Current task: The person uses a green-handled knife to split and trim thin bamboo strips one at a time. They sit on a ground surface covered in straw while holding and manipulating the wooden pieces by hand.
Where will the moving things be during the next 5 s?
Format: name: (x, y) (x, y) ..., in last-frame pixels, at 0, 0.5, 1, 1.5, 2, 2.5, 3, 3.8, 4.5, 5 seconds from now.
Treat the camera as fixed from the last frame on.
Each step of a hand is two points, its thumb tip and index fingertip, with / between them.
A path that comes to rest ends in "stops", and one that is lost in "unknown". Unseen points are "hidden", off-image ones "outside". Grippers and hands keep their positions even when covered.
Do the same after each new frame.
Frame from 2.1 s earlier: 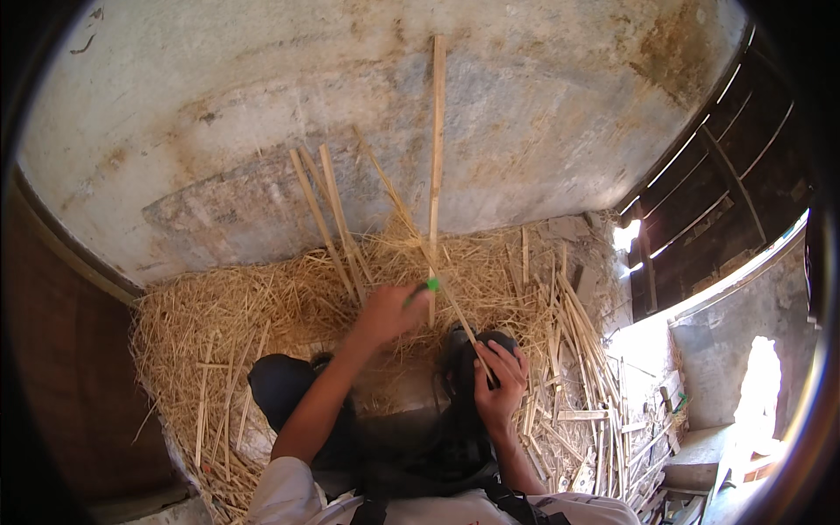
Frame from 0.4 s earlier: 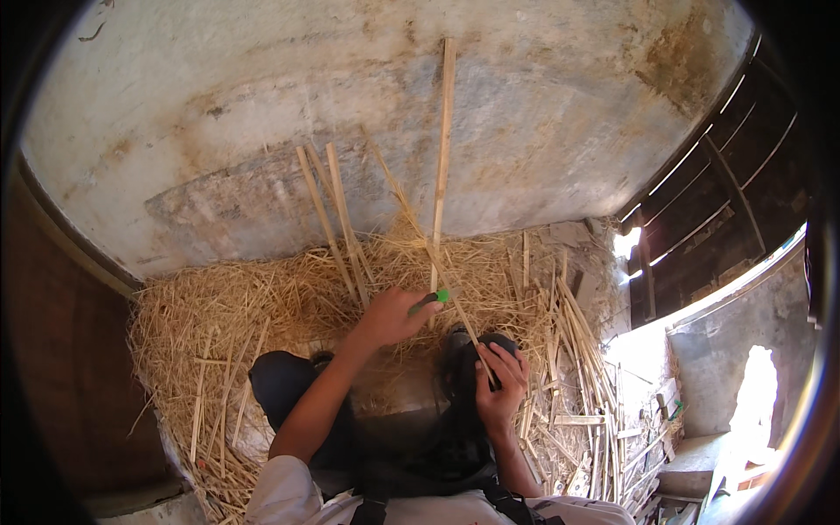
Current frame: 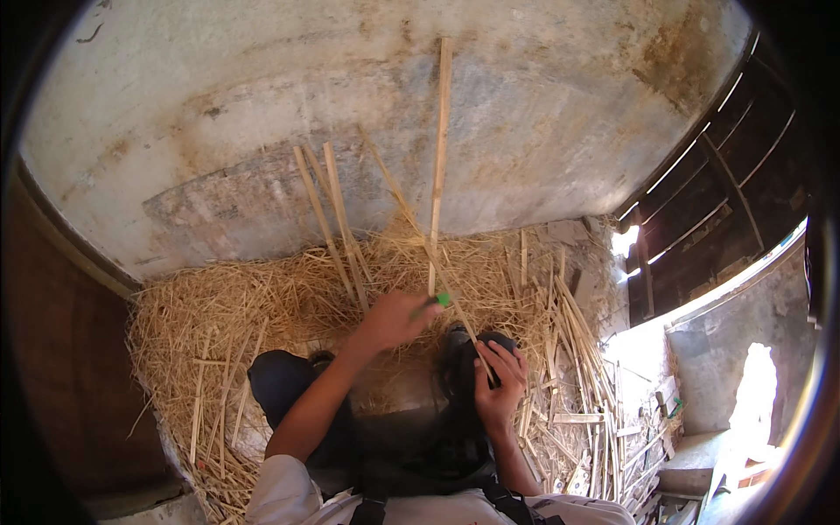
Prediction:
green-handled knife: (434, 302) (431, 293) (429, 286) (419, 275) (404, 257) (409, 262) (417, 273) (401, 258) (436, 305) (432, 295)
left hand: (438, 303)/(421, 309) (431, 292)/(416, 301) (426, 285)/(413, 291) (427, 286)/(416, 290) (412, 267)/(399, 278) (415, 273)/(403, 281) (424, 281)/(410, 292) (411, 271)/(398, 281) (438, 306)/(423, 309) (433, 295)/(421, 298)

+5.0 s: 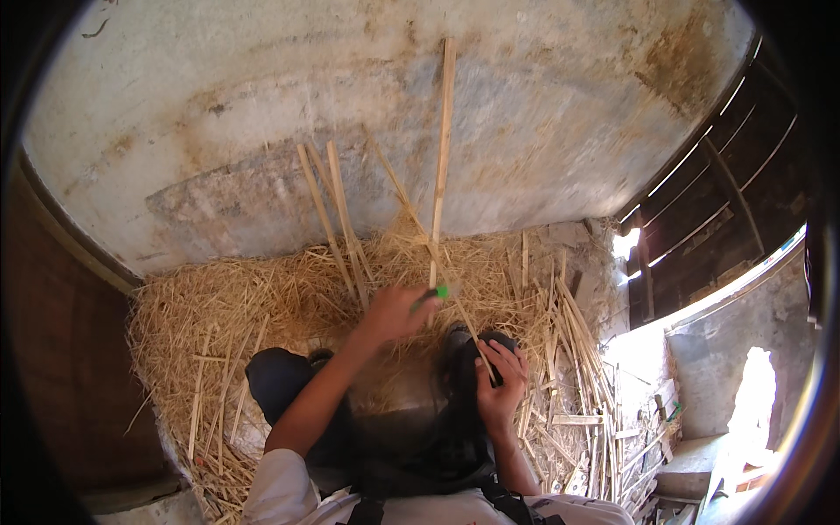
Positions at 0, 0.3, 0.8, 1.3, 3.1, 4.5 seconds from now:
green-handled knife: (433, 294) (430, 288) (436, 296) (431, 283) (450, 306) (439, 276)
thin bamboo strip with curled shavings: (434, 259) (433, 256) (433, 255) (436, 257) (440, 235) (443, 236)
left hand: (434, 294)/(422, 297) (436, 296)/(422, 294) (436, 296)/(421, 303) (429, 284)/(413, 289) (449, 314)/(429, 310) (443, 285)/(434, 280)

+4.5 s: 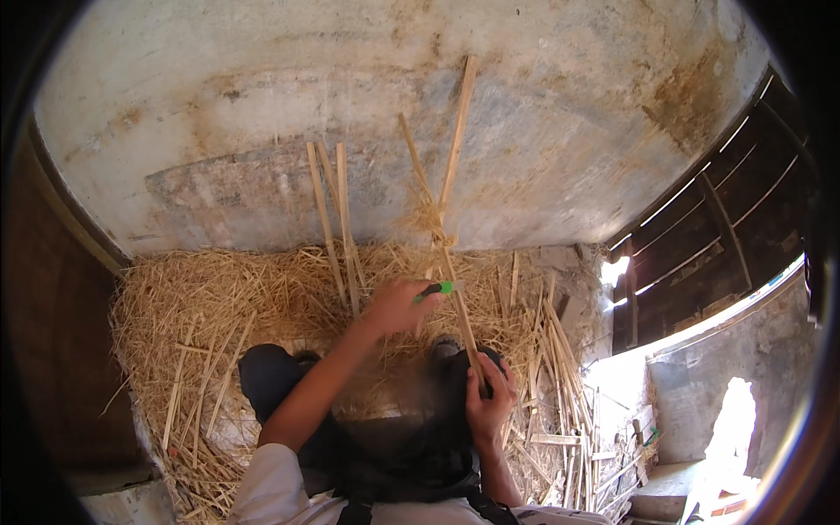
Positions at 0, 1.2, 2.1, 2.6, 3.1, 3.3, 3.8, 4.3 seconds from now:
green-handled knife: (437, 289) (443, 293) (432, 272) (433, 267) (431, 257) (430, 255) (436, 289) (422, 259)
left hand: (441, 298)/(431, 291) (442, 293)/(432, 284) (441, 285)/(427, 283) (438, 277)/(420, 282) (436, 264)/(418, 274) (436, 264)/(420, 278) (442, 300)/(423, 303) (428, 272)/(410, 274)

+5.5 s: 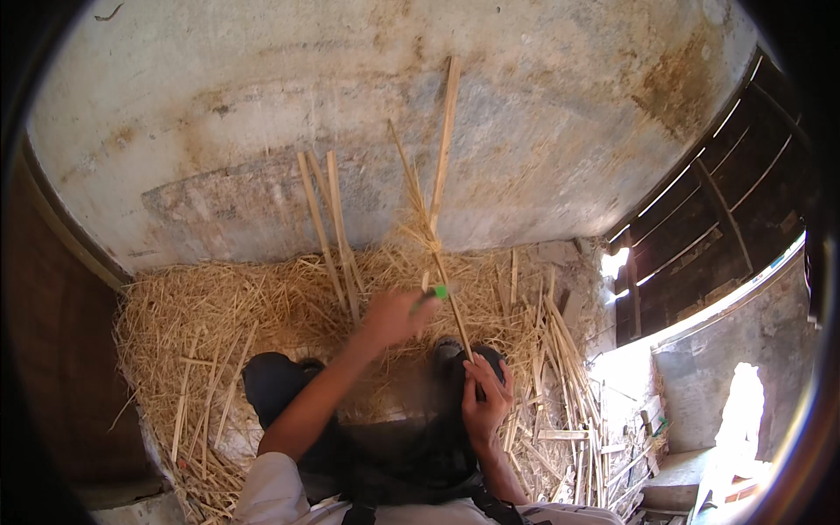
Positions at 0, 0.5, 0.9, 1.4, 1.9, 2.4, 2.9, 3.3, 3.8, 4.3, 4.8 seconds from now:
green-handled knife: (433, 294) (413, 263) (416, 271) (432, 294) (428, 299) (419, 269) (428, 290) (427, 282) (431, 292) (425, 273) (423, 271)
left hand: (434, 295)/(419, 299) (421, 278)/(408, 280) (424, 282)/(414, 276) (438, 303)/(427, 285) (433, 308)/(427, 291) (426, 279)/(413, 271) (432, 294)/(418, 288) (431, 288)/(419, 279) (434, 296)/(425, 286) (430, 283)/(420, 277) (430, 281)/(419, 274)

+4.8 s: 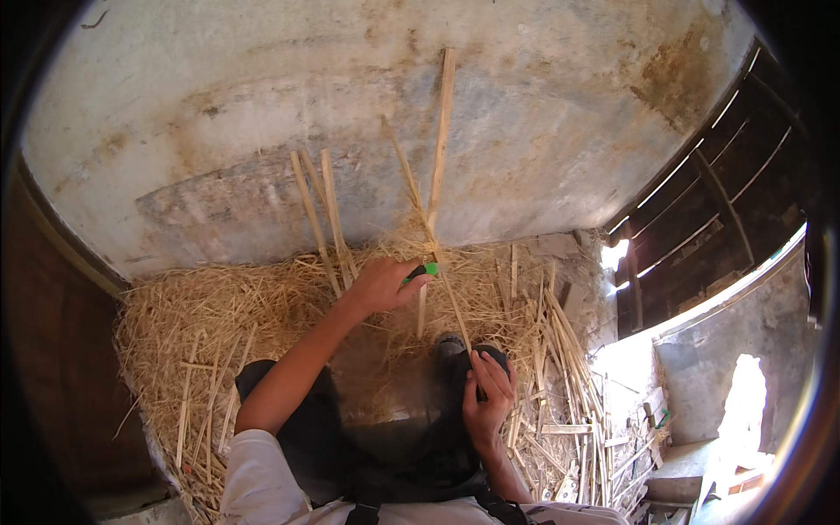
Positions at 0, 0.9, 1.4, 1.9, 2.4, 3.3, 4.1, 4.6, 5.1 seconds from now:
green-handled knife: (423, 270) (415, 260) (421, 270) (432, 291) (429, 287) (415, 257) (424, 269) (420, 258) (433, 282)
left hand: (429, 280)/(418, 273) (424, 270)/(407, 273) (427, 279)/(413, 278) (434, 292)/(418, 292) (433, 292)/(423, 286) (421, 266)/(406, 272) (431, 280)/(419, 274) (428, 269)/(410, 278) (435, 287)/(416, 287)

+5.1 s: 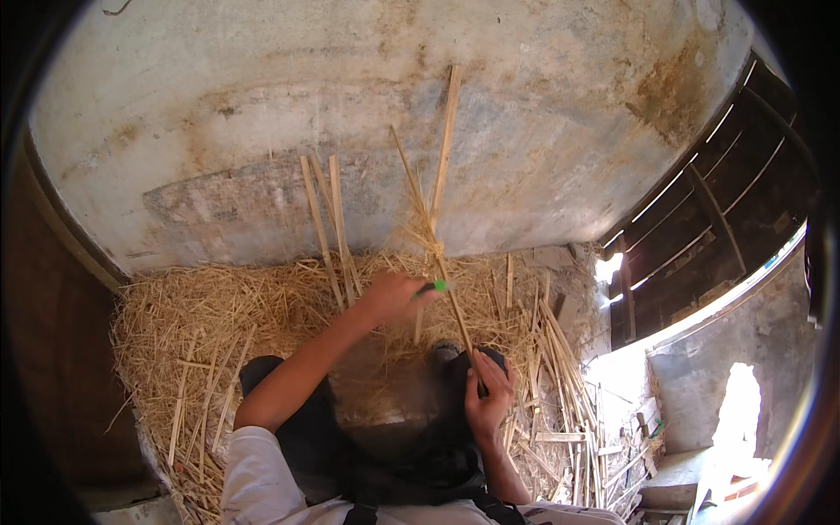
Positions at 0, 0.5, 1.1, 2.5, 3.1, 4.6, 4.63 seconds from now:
green-handled knife: (433, 286) (439, 304) (422, 266) (430, 282) (417, 281) (406, 368) (394, 372)
thin bamboo strip with curled shavings: (438, 257) (438, 259) (435, 260) (438, 257) (440, 263) (608, 233) (578, 212)
left hand: (434, 290)/(416, 290) (440, 306)/(425, 295) (431, 275)/(412, 282) (433, 289)/(412, 291) (424, 291)/(403, 295) (396, 376)/(372, 380) (396, 378)/(371, 381)
right hand: (473, 372)/(475, 353) (473, 374)/(475, 354) (471, 373)/(473, 354) (473, 374)/(473, 355) (473, 373)/(475, 352) (593, 242)/(579, 249) (568, 250)/(553, 257)

